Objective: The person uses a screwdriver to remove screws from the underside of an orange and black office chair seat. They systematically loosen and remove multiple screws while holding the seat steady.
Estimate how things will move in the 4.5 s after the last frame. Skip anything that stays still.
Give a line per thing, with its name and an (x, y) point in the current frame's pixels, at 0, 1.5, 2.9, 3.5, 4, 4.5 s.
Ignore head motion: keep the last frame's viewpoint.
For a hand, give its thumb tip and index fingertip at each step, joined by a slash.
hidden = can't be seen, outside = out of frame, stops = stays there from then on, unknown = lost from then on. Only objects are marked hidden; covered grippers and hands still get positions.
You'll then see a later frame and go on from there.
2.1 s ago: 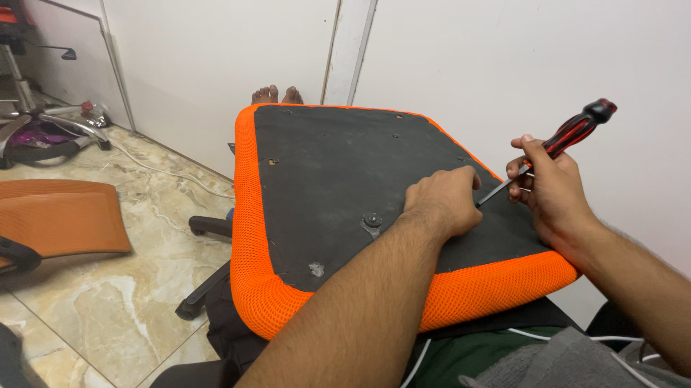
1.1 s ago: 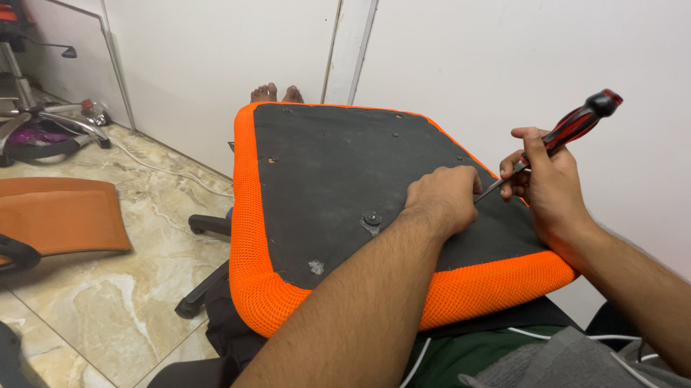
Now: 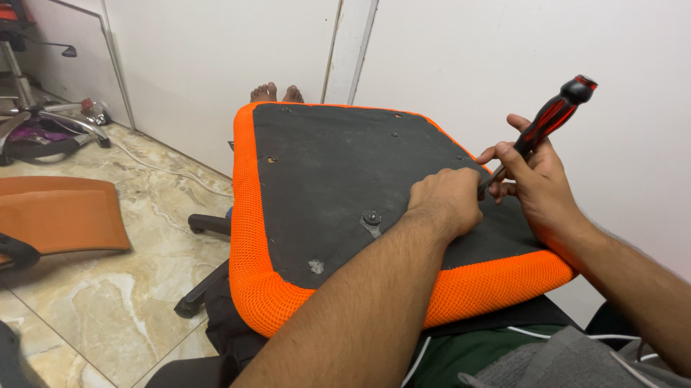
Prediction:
red and black screwdriver: (533, 137) (536, 148) (502, 190) (534, 171) (517, 182) (509, 184)
black screw: hidden (443, 215) hidden (493, 166) (483, 180) (475, 187)
left hand: (465, 213)/(470, 200) (441, 231)/(443, 212) (469, 189)/(464, 161) (428, 213)/(407, 170) (374, 216)/(375, 178) (385, 219)/(387, 187)
right hand: (503, 144)/(515, 120) (535, 125)/(500, 140) (475, 180)/(467, 165) (515, 153)/(519, 151) (495, 163)/(496, 161) (488, 170)/(491, 160)

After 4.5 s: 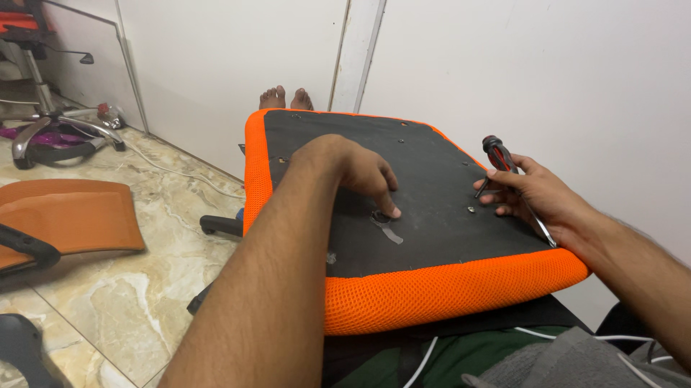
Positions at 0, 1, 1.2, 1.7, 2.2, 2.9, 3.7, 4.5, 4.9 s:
orange and black chair seat: (380, 202) (377, 200) (376, 205) (377, 210) (383, 208) (383, 210) (458, 219) (446, 222) (441, 224)
red and black screwdriver: (515, 185) (519, 192) (528, 203) (555, 236) (535, 203) (528, 203) (517, 195) (438, 163) (427, 169)
black screw: (480, 189) hidden hidden hidden (499, 205) (495, 211) (494, 210) (402, 178) (384, 184)
left hand: (391, 220)/(392, 189) (492, 209)/(482, 193) (497, 227)/(488, 200) (523, 253)/(497, 225) (467, 207)/(443, 187) (345, 177)/(295, 143) (387, 199)/(357, 196) (382, 197)/(386, 152) (339, 164)/(351, 135)
right hand: (493, 172)/(496, 161) (495, 177)/(494, 173) (503, 185)/(499, 182) (510, 201)/(502, 199) (509, 185)/(505, 177) (501, 189)/(501, 180) (488, 188)/(484, 178) (413, 157)/(410, 144) (398, 164)/(399, 144)

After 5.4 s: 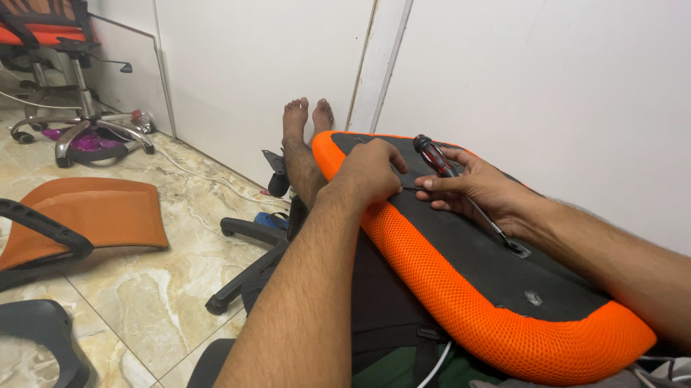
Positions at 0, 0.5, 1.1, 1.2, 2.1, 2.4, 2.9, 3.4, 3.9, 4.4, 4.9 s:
orange and black chair seat: (466, 230) (477, 225) (479, 224) (477, 224) (450, 228) (435, 229) (413, 226) (409, 222) (390, 204) stops
red and black screwdriver: (456, 181) (511, 171) (570, 184) (572, 186) (583, 200) (582, 207) (559, 197) (555, 194) (559, 197) (556, 195) (547, 198)
black screw: (411, 188) (473, 179) (534, 188) (538, 190) (544, 212) (538, 214) hidden hidden hidden (514, 197) (508, 204)
left hand: (395, 190)/(401, 172) (414, 198)/(402, 187) (398, 188)/(393, 179) (393, 185)/(390, 176) (361, 167)/(317, 145) (366, 175)/(341, 158) (574, 281)/(534, 239) (601, 342)/(542, 272) (540, 287)/(507, 238) (496, 238)/(491, 220) (565, 259)/(551, 247)
right hand: (428, 181)/(429, 155) (484, 175)/(489, 150) (541, 187)/(547, 169) (546, 188)/(552, 172) (554, 208)/(549, 188) (548, 208)/(548, 187) (533, 199)/(532, 174) (531, 195)/(529, 171) (534, 198)/(532, 169) (528, 194)/(526, 165) (521, 198)/(519, 170)

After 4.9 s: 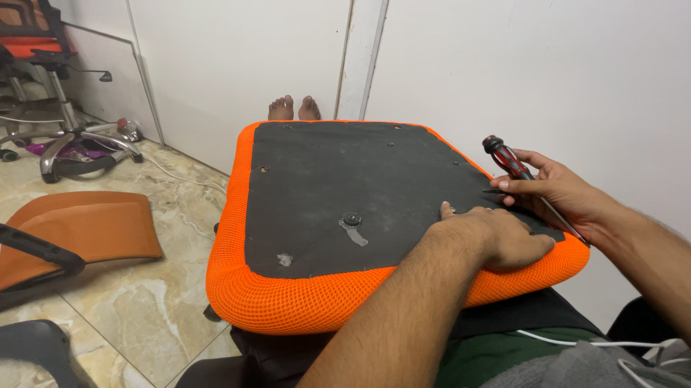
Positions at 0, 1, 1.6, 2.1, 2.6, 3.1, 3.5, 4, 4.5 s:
orange and black chair seat: (369, 200) (370, 201) (404, 225) (400, 225) stops
red and black screwdriver: (529, 184) (526, 189) (533, 181) (507, 188) (506, 188) (506, 184) (502, 187) (490, 192) (490, 192)
black screw: (491, 192) hidden hidden (473, 201) (472, 201) (473, 198) (469, 199) hidden hidden
left hand: (546, 245)/(534, 233) (471, 220)/(458, 206) (539, 241)/(520, 211) (419, 203)/(402, 192) (365, 160)/(356, 166) (359, 170)/(347, 176) (388, 220)/(375, 193) (367, 113)/(390, 140) (400, 199)/(393, 199)
right hand: (503, 186)/(501, 158) (499, 195)/(497, 161) (502, 182)/(495, 157) (480, 191)/(479, 159) (477, 190)/(478, 160) (476, 187)/(478, 157) (473, 195)/(469, 158) (464, 205)/(456, 163) (463, 206)/(456, 165)

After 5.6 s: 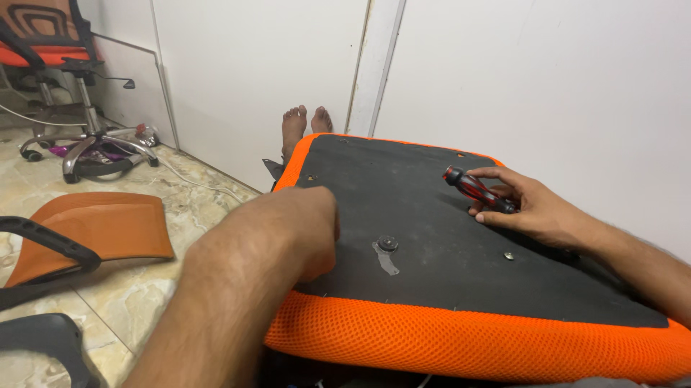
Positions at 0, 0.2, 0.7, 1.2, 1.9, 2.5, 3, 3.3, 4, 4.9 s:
red and black screwdriver: (501, 204) (502, 206) (507, 207) (543, 183) (606, 160) (590, 160) (596, 161) (597, 161) (590, 149) (551, 138)
left hand: (370, 275)/(346, 244) (404, 258)/(381, 234) (428, 243)/(415, 231) (454, 213)/(454, 203) (524, 226)/(506, 207) (534, 239)/(519, 211) (569, 249)/(534, 218) (568, 249)/(536, 223) (559, 242)/(530, 223) (555, 238)/(530, 215)
right hand: (475, 217)/(468, 177) (477, 218)/(470, 179) (478, 216)/(473, 178) (523, 169)/(533, 146) (584, 145)/(576, 146) (569, 145)/(560, 152) (574, 148)/(567, 155) (574, 147)/(568, 154) (566, 138)/(560, 144) (535, 148)/(546, 137)

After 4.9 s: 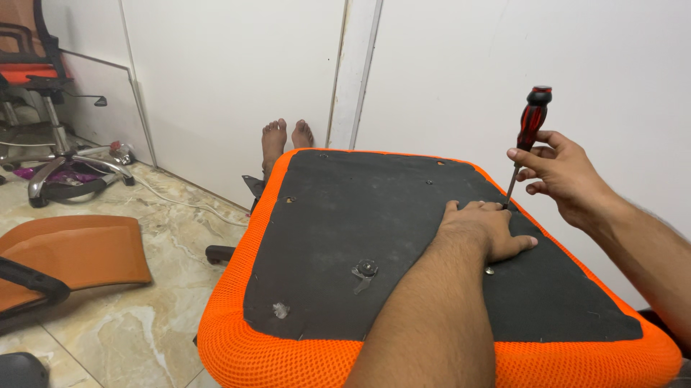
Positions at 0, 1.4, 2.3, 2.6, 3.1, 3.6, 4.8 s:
red and black screwdriver: (525, 143) (540, 147) (553, 150) (550, 147) (547, 147) (549, 145) (554, 145)
left hand: (534, 243)/(509, 220) (521, 235)/(511, 228) (510, 224)/(477, 200) (511, 227)/(496, 196) (509, 233)/(502, 199) (513, 235)/(504, 196) (513, 238)/(505, 200)
right hand: (510, 154)/(520, 143) (529, 155)/(533, 154) (536, 155)/(546, 152) (544, 154)/(557, 148) (537, 158)/(555, 146) (539, 155)/(553, 145) (540, 153)/(562, 141)

